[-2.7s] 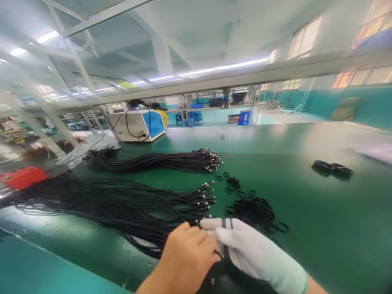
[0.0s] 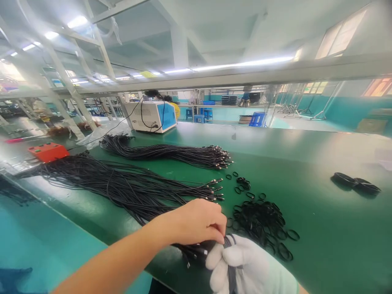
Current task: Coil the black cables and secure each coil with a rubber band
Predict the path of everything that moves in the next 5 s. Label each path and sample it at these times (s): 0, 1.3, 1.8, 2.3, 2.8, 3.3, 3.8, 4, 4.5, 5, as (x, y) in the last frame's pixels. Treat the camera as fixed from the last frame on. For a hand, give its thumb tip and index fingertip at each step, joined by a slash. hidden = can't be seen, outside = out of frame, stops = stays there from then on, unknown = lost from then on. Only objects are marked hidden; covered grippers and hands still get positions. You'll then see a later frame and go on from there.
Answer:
black cable: (231, 263) (235, 284) (240, 284) (241, 261) (241, 253) (246, 238) (245, 239) (282, 210) (278, 209) (272, 217)
black rubber band: hidden hidden hidden hidden hidden hidden hidden hidden (235, 204) (247, 210)
left hand: (223, 243)/(222, 245) (222, 265)/(236, 263) (236, 273)/(252, 261) (226, 247)/(255, 257) (227, 234)/(250, 245) (234, 223)/(235, 214) (232, 224)/(232, 220) (219, 199)/(219, 199) (232, 205)/(233, 207) (243, 212)/(242, 217)
right hand: (227, 255)/(212, 258) outside unknown

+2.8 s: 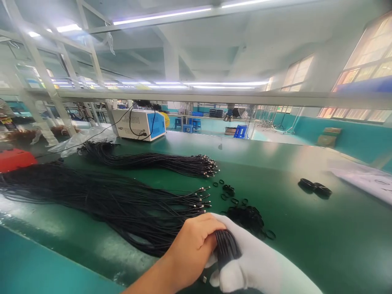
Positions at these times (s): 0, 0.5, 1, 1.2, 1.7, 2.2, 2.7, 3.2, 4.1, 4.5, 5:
black cable: (226, 247) (230, 236) (230, 239) (259, 210) (257, 209) (252, 216) (246, 217) (228, 231) (250, 223) (238, 225) (229, 216)
black rubber band: hidden hidden hidden hidden (221, 209) (231, 212) (227, 237) (233, 247) (245, 221) (239, 223) hidden
left hand: (214, 234)/(233, 240) (221, 224)/(221, 216) (219, 227)/(219, 223) (207, 204)/(207, 204) (219, 210)/(220, 211) (228, 214)/(227, 219) (227, 253)/(230, 235) (232, 256)/(232, 231) (234, 211)/(232, 207) (239, 217)/(243, 211) (231, 219)/(229, 220)
right hand: (223, 293)/(205, 224) (227, 239)/(219, 240) (221, 241)/(217, 243) (251, 205)/(242, 203) (250, 203)/(244, 200) (246, 219)/(235, 212) (237, 230)/(229, 208) (223, 240)/(220, 205) (250, 236)/(233, 213) (244, 206)/(220, 224) (229, 223)/(222, 210)

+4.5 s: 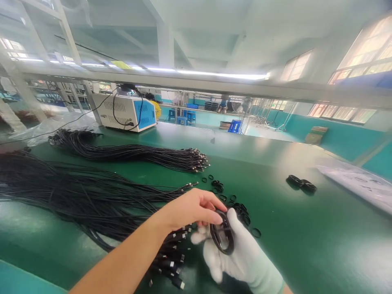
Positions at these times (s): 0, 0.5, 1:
black cable: (222, 232) (213, 220) (211, 223)
left hand: (223, 223)/(229, 215) (215, 223)/(213, 224) (197, 218)/(211, 206)
right hand: (231, 210)/(202, 230) (212, 229)/(206, 212) (210, 236)/(203, 219)

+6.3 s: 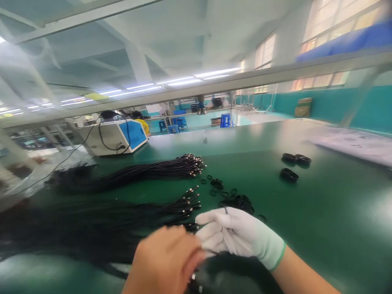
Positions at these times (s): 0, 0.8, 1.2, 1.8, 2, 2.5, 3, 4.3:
black cable: (225, 229) (215, 255) (221, 238) (214, 260) (221, 233) outside (211, 248) (201, 275)
left hand: (199, 242)/(201, 247) (206, 253)/(200, 254) (186, 235)/(193, 240) (197, 233)/(203, 241) (183, 241)/(189, 242) (190, 270)/(183, 276) (180, 251)/(188, 250) (193, 250)/(190, 258)
right hand: (220, 214)/(203, 221) (212, 250)/(192, 259) (224, 225)/(200, 219) (211, 267)/(188, 258) (220, 222)/(201, 215) outside (206, 233)/(190, 226) (193, 270)/(186, 271)

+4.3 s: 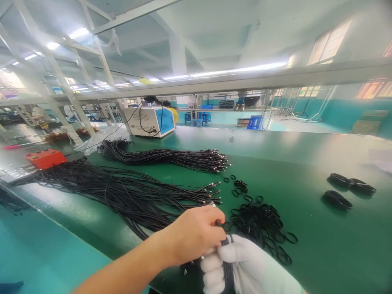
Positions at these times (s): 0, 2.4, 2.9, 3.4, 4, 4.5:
black cable: (227, 261) hidden hidden (220, 257) (235, 238) (230, 240)

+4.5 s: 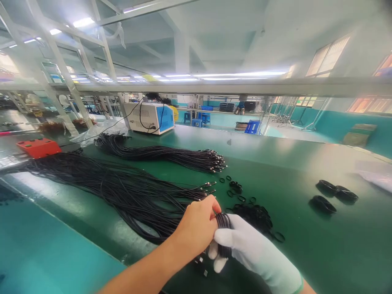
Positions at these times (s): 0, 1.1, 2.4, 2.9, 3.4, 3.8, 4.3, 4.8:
black cable: (224, 234) (228, 237) (251, 216) (251, 221) (250, 229) (243, 220) (227, 227) (262, 226)
black rubber band: hidden hidden (224, 212) (225, 217) (225, 221) (226, 226) (236, 245) (242, 221)
left hand: (215, 219)/(220, 218) (214, 224)/(223, 217) (221, 212)/(220, 215) unknown
right hand: (215, 238)/(205, 238) (223, 236)/(212, 236) (236, 207)/(237, 203) unknown

